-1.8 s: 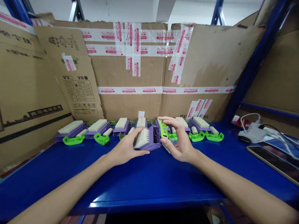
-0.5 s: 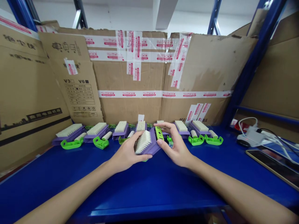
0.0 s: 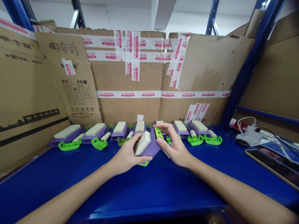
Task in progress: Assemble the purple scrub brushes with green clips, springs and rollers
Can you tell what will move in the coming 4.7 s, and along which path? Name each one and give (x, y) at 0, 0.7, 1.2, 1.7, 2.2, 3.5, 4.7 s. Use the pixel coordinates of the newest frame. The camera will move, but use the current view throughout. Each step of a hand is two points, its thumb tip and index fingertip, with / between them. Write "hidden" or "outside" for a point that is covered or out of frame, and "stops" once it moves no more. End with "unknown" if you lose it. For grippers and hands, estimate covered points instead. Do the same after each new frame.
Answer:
purple scrub brush: (147, 145) (147, 145) (146, 144) (146, 145) (146, 144) (139, 152) (139, 151)
green plastic clip: (159, 134) (159, 134) (156, 133) (154, 135) (156, 139) (149, 156) (147, 154)
left hand: (152, 157)/(148, 135) (152, 157)/(148, 135) (151, 157)/(147, 134) (151, 158)/(147, 134) (151, 158)/(147, 133) (136, 168)/(147, 143) (137, 168)/(148, 142)
right hand: (157, 139)/(155, 127) (156, 140)/(155, 128) (157, 143)/(156, 127) (155, 150)/(152, 134) (162, 142)/(156, 139) (155, 158)/(148, 149) (154, 155)/(145, 149)

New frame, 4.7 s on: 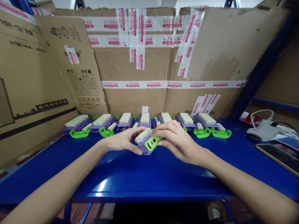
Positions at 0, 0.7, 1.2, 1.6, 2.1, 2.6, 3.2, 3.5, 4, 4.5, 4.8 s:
purple scrub brush: (144, 140) (145, 141) (146, 138) (148, 140) (149, 139) (149, 138) (150, 137) stops
green plastic clip: (152, 143) (154, 139) (154, 135) (154, 129) (147, 155) (149, 153) (149, 154) (149, 153) (152, 125) (153, 123) (153, 123)
left hand: (142, 155)/(153, 132) (143, 156)/(154, 133) (145, 152)/(153, 130) (148, 151)/(155, 131) (153, 151)/(155, 129) (154, 150)/(153, 125) (155, 151)/(154, 127) (154, 149)/(153, 125) (157, 150)/(148, 126) (160, 148)/(149, 127) (155, 140)/(147, 128)
right hand: (160, 144)/(151, 138) (162, 138)/(151, 133) (162, 135)/(151, 130) (162, 136)/(151, 125) (160, 138)/(155, 131) (160, 138)/(157, 126) (157, 143)/(154, 130) (157, 144)/(154, 131) (155, 141)/(156, 126) (156, 136)/(156, 124) (159, 134)/(158, 120)

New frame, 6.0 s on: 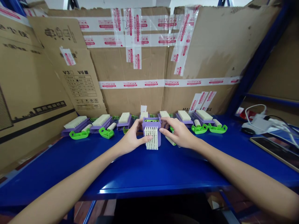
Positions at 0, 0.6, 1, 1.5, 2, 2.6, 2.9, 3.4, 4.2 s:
cream roller with green ends: (171, 141) (171, 141) (171, 141) (168, 137) (167, 139) (167, 138) (166, 135) (165, 123) (175, 107)
right hand: (160, 130)/(158, 122) (162, 131)/(160, 126) (167, 137)/(168, 135) (166, 139)/(162, 135) (164, 141)/(163, 137) (166, 139)/(168, 137) (164, 136)/(166, 134) (162, 124)/(163, 124) (168, 107)/(169, 105)

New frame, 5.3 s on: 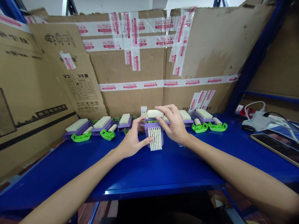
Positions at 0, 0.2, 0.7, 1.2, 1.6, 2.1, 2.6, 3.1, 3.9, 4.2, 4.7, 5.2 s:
cream roller with green ends: (156, 114) (153, 116) (153, 116) (154, 117) (153, 117) (153, 117) (153, 116) (153, 116) (152, 118) (152, 118) (147, 119) (146, 120)
left hand: (153, 138)/(147, 119) (150, 134)/(145, 118) (148, 131)/(143, 118) (143, 127)/(145, 120) (143, 127)/(145, 120) (145, 128)/(145, 120) (145, 128)/(144, 120) (145, 128)/(144, 119) (145, 129)/(147, 117) (145, 128)/(148, 116) (145, 125)/(142, 118) (145, 124)/(143, 117)
right hand: (158, 118)/(154, 107) (156, 120)/(151, 109) (156, 120)/(153, 112) (157, 119)/(153, 112) (157, 119)/(152, 112) (156, 117)/(153, 111) (155, 114)/(153, 112) (155, 114)/(153, 113) (154, 117)/(151, 112) (156, 119)/(150, 107) (153, 123)/(146, 109) (154, 121)/(149, 112)

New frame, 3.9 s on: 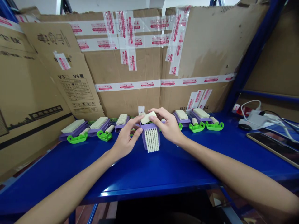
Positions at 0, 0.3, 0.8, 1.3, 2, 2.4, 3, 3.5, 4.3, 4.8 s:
cream roller with green ends: (149, 118) (148, 118) (143, 120) stops
left hand: (142, 129)/(143, 117) (141, 128)/(144, 117) (141, 125)/(138, 119) (141, 125)/(139, 117) (140, 124)/(137, 119) (139, 124)/(141, 116) (140, 125)/(140, 118) (140, 125)/(140, 116) stops
right hand: (150, 118)/(148, 113) (152, 120)/(146, 108) (149, 123)/(142, 109) (150, 122)/(145, 113) (149, 124)/(145, 114) (149, 123)/(145, 115) (148, 120)/(149, 118) (147, 122)/(150, 120) (150, 121)/(152, 121) (147, 122)/(145, 116)

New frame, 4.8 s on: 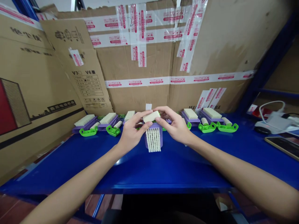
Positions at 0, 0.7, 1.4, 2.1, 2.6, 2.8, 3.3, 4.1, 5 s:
purple scrub brush: (153, 138) (158, 136) (152, 134) (150, 132) (150, 132) (151, 131) (150, 132) (154, 133) (154, 134)
cream roller with green ends: (151, 117) (158, 110) (160, 113) (162, 115) (161, 115) (160, 117) (160, 117) (163, 118) (164, 119)
left hand: (152, 122)/(152, 111) (161, 137)/(152, 120) (155, 129)/(152, 112) (158, 133)/(151, 116) (158, 132)/(149, 114) (158, 133)/(148, 114) (158, 129)/(149, 114) (160, 133)/(155, 117) (162, 136)/(156, 120)
right hand: (157, 119)/(155, 113) (163, 110)/(156, 110) (160, 115)/(165, 113) (161, 114)/(155, 106) (161, 116)/(158, 108) (160, 117)/(157, 111) (159, 117)/(157, 112) (160, 118)/(160, 115) (161, 120)/(159, 118)

